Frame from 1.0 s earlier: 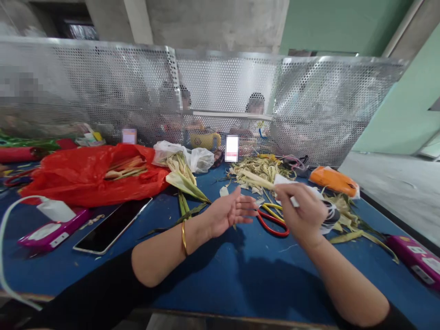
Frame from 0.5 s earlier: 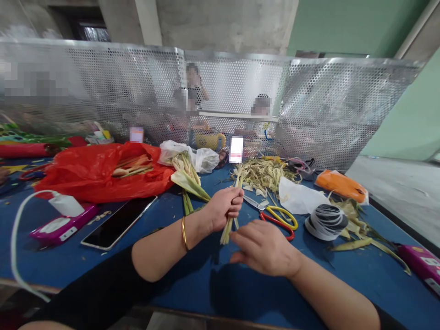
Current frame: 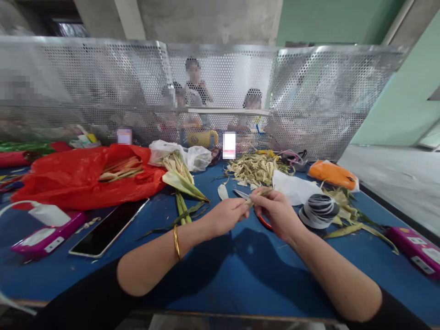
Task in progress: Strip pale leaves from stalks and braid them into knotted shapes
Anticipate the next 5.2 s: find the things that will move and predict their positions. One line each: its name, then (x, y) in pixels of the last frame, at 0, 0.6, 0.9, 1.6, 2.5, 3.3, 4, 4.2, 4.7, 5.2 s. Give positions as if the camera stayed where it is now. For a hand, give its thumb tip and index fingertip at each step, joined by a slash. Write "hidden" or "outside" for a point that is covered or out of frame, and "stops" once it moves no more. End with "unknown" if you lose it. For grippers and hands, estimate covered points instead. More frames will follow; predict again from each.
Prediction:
pale leaf stalk bundle: (246, 201) (244, 204) (223, 213) (217, 228) (220, 236) (224, 236) (220, 236) (203, 221) (193, 198) (190, 195)
black and white spool of string: (318, 212) (318, 212) (318, 212) (318, 212) (316, 214) (304, 204) (277, 170) (317, 176) (331, 208) (320, 208)
left hand: (251, 204)/(247, 217) (248, 205)/(247, 216) (242, 197)/(241, 208) (236, 204)/(234, 210) (241, 216)/(240, 220) (245, 208)/(249, 214) (241, 201)/(238, 211) (225, 191)/(223, 198) (212, 179)/(208, 187) (209, 178)/(205, 186)
right hand: (249, 196)/(252, 198) (247, 199)/(251, 201) (257, 199)/(257, 198) (264, 199)/(261, 196) (311, 202)/(337, 205) (317, 220)/(299, 182) (291, 195)/(281, 143) (317, 191)/(311, 157) (337, 216)/(323, 190) (272, 210)/(272, 207)

